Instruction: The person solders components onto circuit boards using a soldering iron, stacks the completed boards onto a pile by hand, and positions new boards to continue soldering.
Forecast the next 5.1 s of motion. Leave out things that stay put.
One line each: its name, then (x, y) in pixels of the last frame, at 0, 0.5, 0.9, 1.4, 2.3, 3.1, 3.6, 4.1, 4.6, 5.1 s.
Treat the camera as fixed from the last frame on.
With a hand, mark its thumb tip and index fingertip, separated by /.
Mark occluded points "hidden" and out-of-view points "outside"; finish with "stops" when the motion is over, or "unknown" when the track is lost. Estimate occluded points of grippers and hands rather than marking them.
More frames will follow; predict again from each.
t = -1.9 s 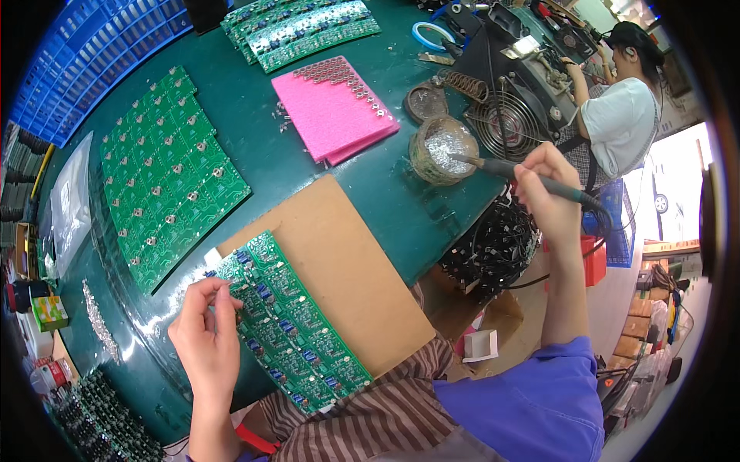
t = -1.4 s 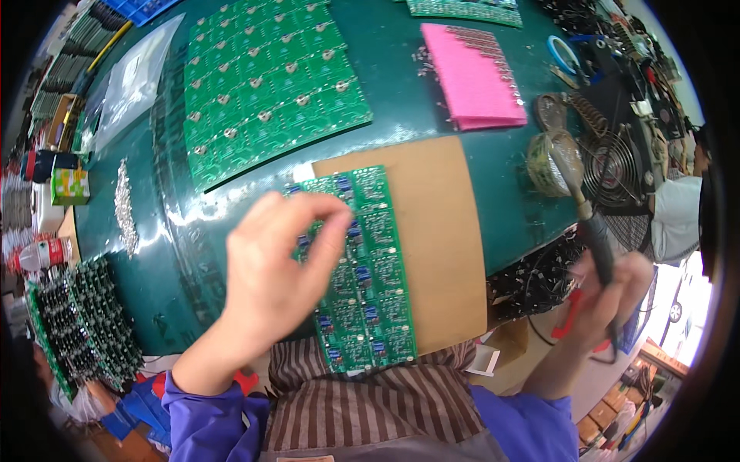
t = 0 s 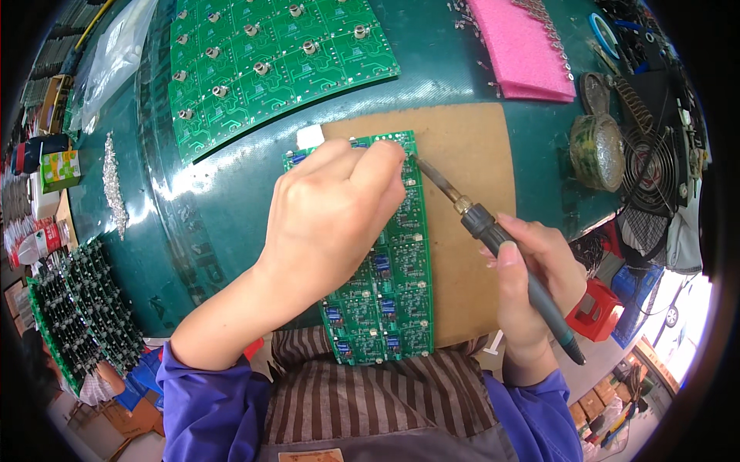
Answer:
soldering iron: (495, 237) (488, 235) (500, 242) (498, 285) (486, 288) (489, 327) (484, 334) (481, 336) (490, 362) (473, 364)
left hand: (387, 176)/(388, 167) (381, 172)/(389, 157) (382, 177)/(387, 167) (385, 227)/(390, 218) (389, 228)/(397, 217) (395, 274)/(403, 263) (393, 272)/(406, 258) (396, 270)/(408, 265) (402, 320)/(410, 310) (402, 310)/(409, 311)
right hand: (497, 247)/(506, 217) (492, 243)/(499, 217) (506, 254)/(510, 225) (509, 293)/(522, 276) (490, 296)/(503, 282) (490, 334)/(506, 323) (486, 343)/(500, 330) (482, 342)/(496, 330) (493, 370)/(506, 359) (472, 370)/(485, 363)

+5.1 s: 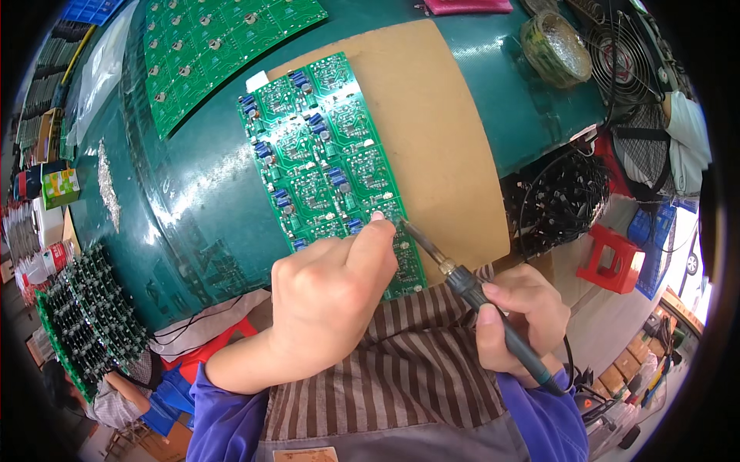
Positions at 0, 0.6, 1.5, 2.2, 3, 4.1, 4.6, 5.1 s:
soldering iron: (476, 296) (472, 297) (593, 167) (479, 329) (475, 332) (385, 138) stops
left hand: (380, 241)/(384, 237) (376, 246)/(386, 230) (380, 270)/(385, 261) (389, 274)/(396, 269) (388, 279)/(395, 270) (275, 118)/(265, 107) (283, 123)/(276, 109) (285, 124)/(278, 109)
right hand: (477, 305)/(490, 291) (475, 306)/(487, 290) (597, 173)/(604, 165) (481, 331)/(493, 326) (481, 339)/(492, 332) (388, 149)/(398, 119) (388, 157)/(398, 126) (384, 152)/(398, 122)

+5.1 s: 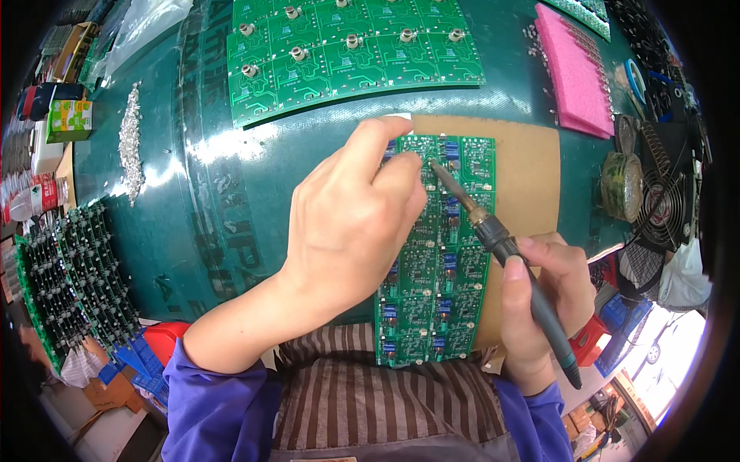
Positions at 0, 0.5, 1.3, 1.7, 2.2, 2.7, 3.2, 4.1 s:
soldering iron: (504, 247) (517, 264) (495, 306) (491, 306) (492, 340) (485, 347) (480, 348) (524, 349)
left hand: (404, 178)/(410, 164) (401, 184)/(412, 171) (404, 236)/(413, 222) (406, 236)/(416, 221) (400, 274)/(407, 262) (399, 284)/(408, 277) (401, 283)/(411, 272) (385, 310)/(414, 292)
right hand: (503, 261)/(525, 243) (515, 282)/(538, 266) (494, 317)/(514, 303) (489, 316)/(508, 303) (492, 350)/(513, 339) (483, 354)/(500, 344) (478, 355)/(494, 346) (527, 357)/(547, 347)

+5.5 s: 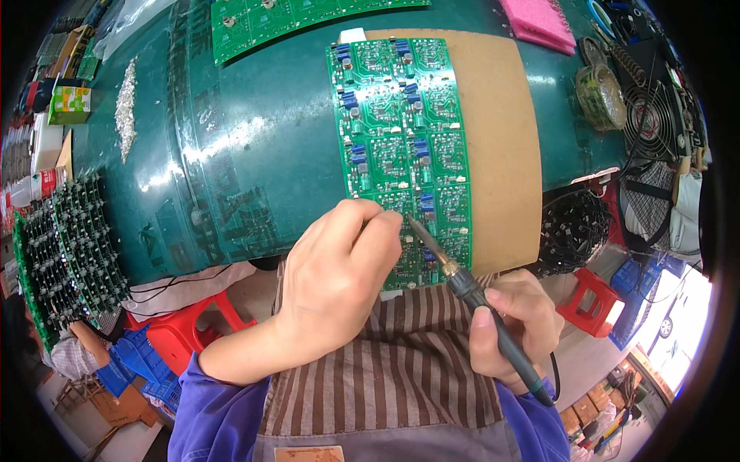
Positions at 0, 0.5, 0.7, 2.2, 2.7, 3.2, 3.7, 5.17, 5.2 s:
soldering iron: (476, 298) (481, 304) (486, 321) (521, 318) (610, 179) (613, 170) (620, 194) (594, 210) (583, 198)
long green circuit board: (407, 154) (407, 154) (407, 154) (407, 154) (396, 162) (538, 189) (485, 251) (213, 122) (160, 133)
brown cardboard sheet with white strip: (458, 141) (458, 141) (458, 141) (458, 141) (458, 141) (458, 141) (458, 141) (467, 159) (459, 145)
left hand: (385, 232)/(394, 221) (383, 243)/(394, 230) (382, 269)/(388, 259) (395, 282)/(403, 275) (357, 252)/(336, 215) (427, 270)/(465, 231) (359, 312)/(378, 242) (203, 257)/(201, 263) (176, 265)/(179, 279)
right hand: (472, 310)/(490, 294) (477, 315)/(496, 298) (484, 334)/(505, 319) (524, 324)/(541, 313) (611, 163)/(619, 159) (560, 157)/(601, 136) (568, 222)/(602, 194) (532, 271)/(577, 214) (527, 270)/(567, 215)

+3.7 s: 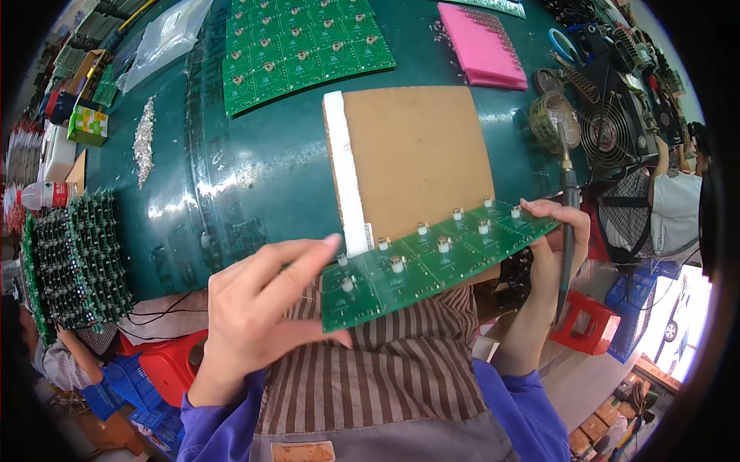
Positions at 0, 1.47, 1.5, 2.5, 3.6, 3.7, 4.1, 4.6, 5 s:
soldering iron: (570, 202) (551, 223) (542, 215) (635, 194) (441, 1) (431, 1) (409, 18) (426, 25) (443, 83)
long green circuit board: (434, 260) (227, 163) (183, 167) (53, 277) hidden hidden hidden hidden hidden
brown cardboard sheet with white strip: (410, 179) (427, 195) (421, 184) (481, 218) (287, 18) (294, 22) (295, 35) (294, 43) (262, 103)
long green circuit board: (306, 62) (306, 62) (306, 62) (306, 62) (306, 62) (306, 62) (306, 62) (306, 101) (293, 149)
left hand: (337, 317)/(345, 252) (209, 273)/(207, 278) (185, 279)/(186, 291) (170, 357)/(146, 310) (207, 92)/(214, 81) (225, 86)/(226, 75) (235, 91)/(225, 78) (228, 109)/(225, 93) (185, 210)/(174, 173)
right hand: (522, 235)/(553, 206) (500, 286)/(537, 230) (496, 287)/(529, 233) (601, 283)/(625, 228) (386, 9)/outside (381, 8)/outside (369, 28)/(393, 14) (374, 36)/(403, 20) (373, 111)/(401, 63)

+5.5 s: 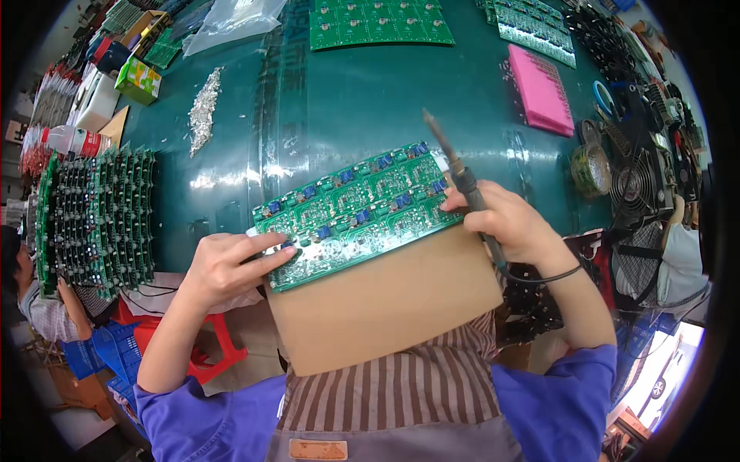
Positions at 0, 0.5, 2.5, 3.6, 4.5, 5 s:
soldering iron: (472, 196) (477, 178) (513, 185) (504, 178) (511, 215) (508, 218)
brown cardboard sheet with white strip: (379, 271) (403, 255) (461, 186) stops
long green circuit board: (353, 214) (373, 219) (428, 178) stops
left hand: (258, 267)/(289, 247) (309, 285)/(330, 266) (431, 136)/(439, 124) (434, 137)/(443, 124) (434, 168)/(434, 166) (438, 173)/(446, 163)
right hand: (469, 237)/(466, 224) (496, 210)/(474, 196) (515, 194)/(526, 175) (506, 190)/(516, 172) (511, 228)/(525, 209) (507, 232)/(520, 210)

